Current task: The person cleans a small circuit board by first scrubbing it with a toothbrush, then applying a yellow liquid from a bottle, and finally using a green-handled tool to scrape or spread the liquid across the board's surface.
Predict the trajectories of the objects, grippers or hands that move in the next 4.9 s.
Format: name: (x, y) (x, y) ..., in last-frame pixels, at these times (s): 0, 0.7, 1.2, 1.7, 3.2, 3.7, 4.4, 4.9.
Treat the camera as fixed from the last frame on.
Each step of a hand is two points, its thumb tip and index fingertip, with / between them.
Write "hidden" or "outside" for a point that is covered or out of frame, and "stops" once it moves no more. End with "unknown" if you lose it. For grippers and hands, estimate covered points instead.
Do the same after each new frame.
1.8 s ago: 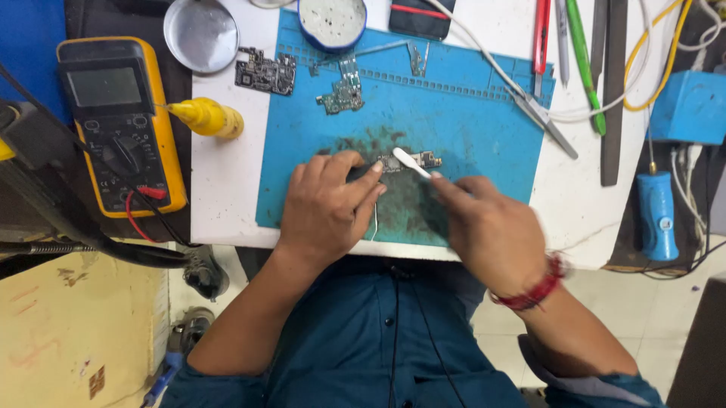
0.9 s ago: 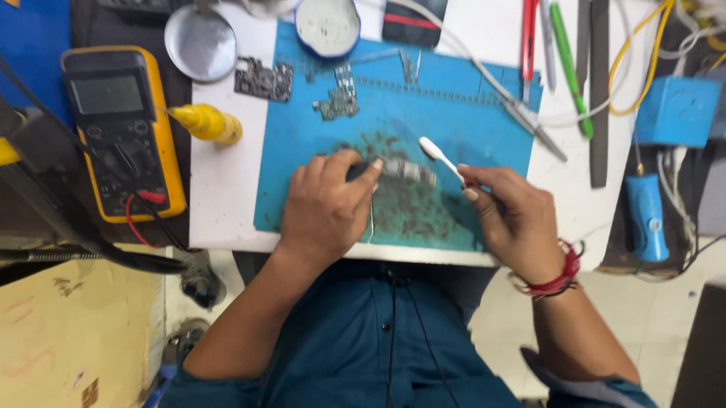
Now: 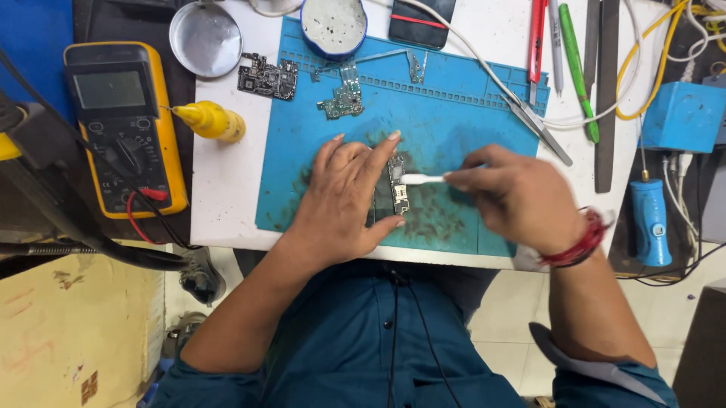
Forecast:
white and red toothbrush: (440, 179) (415, 185) (421, 187) (433, 187) (456, 167) (418, 183) (413, 186) (422, 185)
left hand: (400, 223)/(391, 131) (398, 220)/(396, 129) (398, 221)/(400, 128) (397, 220)/(399, 127) (395, 209)/(387, 171) (382, 191)/(386, 173) stops
right hand: (470, 199)/(438, 182) (458, 201)/(427, 184) (458, 202)/(433, 187) (457, 201)/(436, 188) (466, 180)/(459, 161) (453, 196)/(426, 184) (447, 198)/(422, 182) (453, 198)/(429, 185)

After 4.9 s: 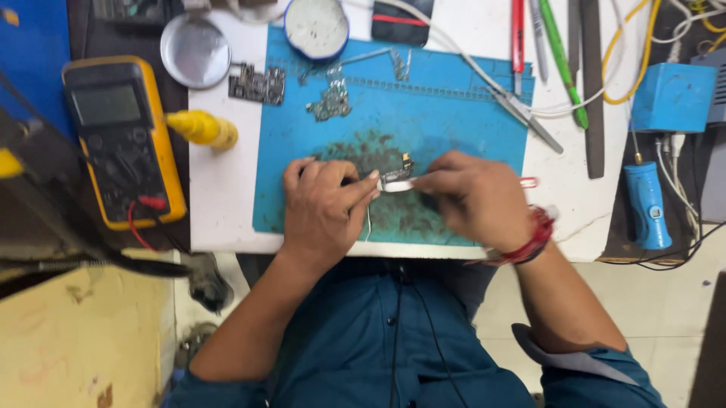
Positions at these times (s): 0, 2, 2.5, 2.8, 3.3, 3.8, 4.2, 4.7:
small narrow circuit board: (387, 178) (381, 180) (381, 180) (376, 183) (376, 183) (380, 184) (379, 179) (374, 161)
white and red toothbrush: (413, 185) (445, 153) (441, 158) (408, 185) (401, 185) (407, 182) (397, 191) (412, 178)
yellow squeeze bottle: (204, 128) (331, 168) (326, 167) (303, 176) (336, 180) (338, 181) (336, 176) (333, 174)
left hand: (373, 193)/(378, 176) (308, 168)/(331, 145) (299, 178)/(320, 148) (331, 189)/(319, 160) (352, 191)/(348, 170) stops
right hand: (444, 196)/(420, 185) (453, 157)/(451, 147) (453, 171)/(444, 158) (432, 203)/(412, 187) (421, 207)/(401, 194) (425, 198)/(407, 188) (429, 198)/(407, 190) (432, 188)/(418, 176)

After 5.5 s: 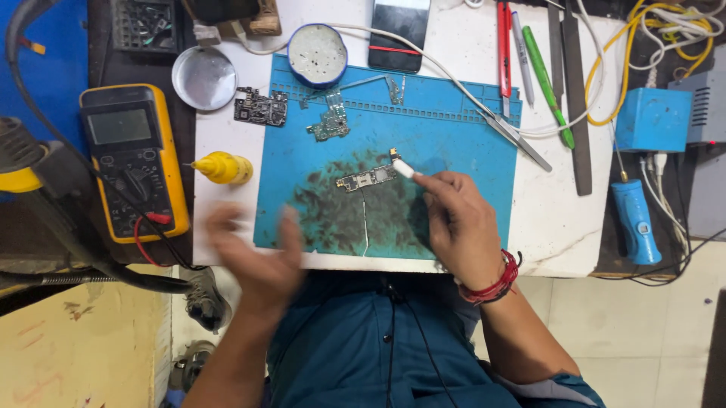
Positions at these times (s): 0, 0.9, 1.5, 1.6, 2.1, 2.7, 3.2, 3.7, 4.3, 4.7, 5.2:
small narrow circuit board: (368, 178) (383, 173) (385, 175) (385, 175) (380, 172) (382, 173) (382, 170) (383, 174) (383, 174) (389, 175) (389, 176)
white and red toothbrush: (414, 176) (391, 196) (389, 192) (383, 183) (394, 199) (397, 196) (397, 191) (393, 189) (394, 191) (404, 185) (404, 182)
left hand: (300, 205)/(253, 190) (372, 196)/(367, 180) stops
right hand: (428, 200)/(416, 178) (410, 223)/(391, 187) (410, 223)/(390, 186) (412, 227)/(392, 189) (414, 229)/(391, 189) (424, 223)/(399, 189) (426, 219)/(404, 187) (423, 216)/(400, 182) (422, 221)/(401, 186) stops

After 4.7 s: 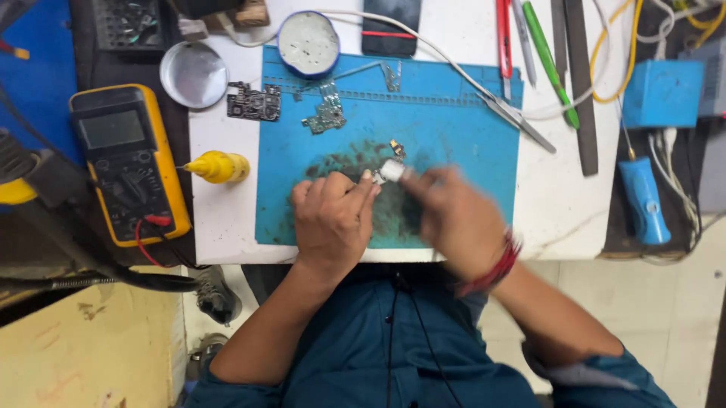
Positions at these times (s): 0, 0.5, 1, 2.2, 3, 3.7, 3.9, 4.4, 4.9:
white and red toothbrush: (402, 175) (401, 172) (459, 122) (461, 129) stops
round blue tin of white paste: (309, 43) (309, 43) (309, 43) (309, 43) (299, 51) (307, 44) (351, 134) (364, 184) (363, 185)
metal tweezers: (523, 125) (523, 125) (523, 125) (523, 125) (489, 115) (478, 160) (483, 178) (470, 170) (454, 162)
green-handled corded tool: hidden hidden hidden hidden (517, 130) (512, 182) (533, 191) (507, 177) (496, 166)
left hand: (372, 192)/(369, 175) (370, 191)/(365, 174) (368, 192)/(363, 175) (374, 194)/(363, 177) (327, 72)/(254, 18) (336, 69)/(278, 11) (368, 158)/(328, 97) (387, 207)/(341, 152) (387, 208)/(339, 153)
right hand: (424, 211)/(398, 176) (424, 213)/(396, 178) (463, 178)/(455, 164) outside (498, 129)/(504, 116) (478, 173)/(494, 158) (490, 184)/(513, 170) (455, 178)/(486, 151) (443, 161)/(475, 141)

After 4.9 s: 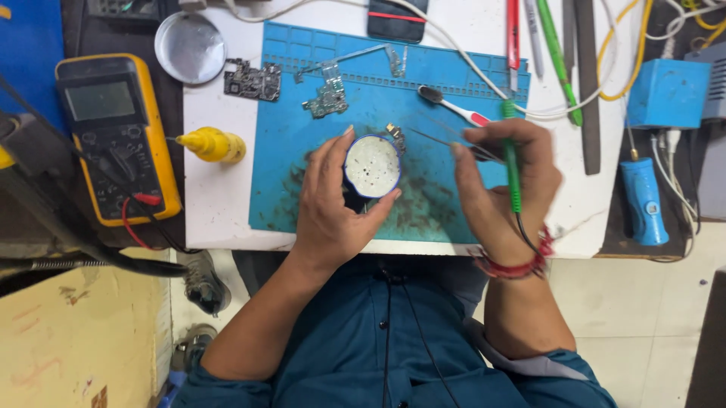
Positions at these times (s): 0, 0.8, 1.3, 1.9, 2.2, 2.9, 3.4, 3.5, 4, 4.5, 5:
small narrow circuit board: (396, 136) (396, 136) (396, 136) (396, 136) (396, 136) (396, 136) (396, 136) (396, 136) (396, 136) (375, 130) (379, 124)
round blue tin of white paste: (372, 167) (374, 166) (377, 171) (380, 178) (383, 186) (335, 61) (321, 65) stops
metal tweezers: (467, 147) (485, 143) (458, 186) (450, 180) (448, 176) (476, 182) (432, 195) (419, 183) (317, 145) (341, 168) (338, 171)
green-handled corded tool: (512, 153) (496, 146) (466, 183) (463, 182) (466, 176) (504, 187) (463, 202) (481, 206) (470, 190) (446, 203) (441, 200)
left hand: (394, 193)/(348, 132) (398, 197)/(348, 129) (398, 199)/(344, 126) (395, 208)/(348, 127) (392, 219)/(354, 129) (383, 120)/(349, 52) (391, 181)/(404, 160) (379, 174)/(384, 157) (353, 160)/(344, 144) (370, 161)/(360, 156) (369, 162)/(359, 157)
right hand: (456, 146)/(492, 126) (455, 138)/(474, 126) (436, 180)/(455, 174) (432, 179)/(447, 177) (436, 179)/(453, 174) (463, 187)/(496, 177) (418, 228)/(455, 187) (441, 253)/(473, 188) (469, 204)/(471, 170) (434, 197)/(439, 189) (427, 196)/(432, 186)

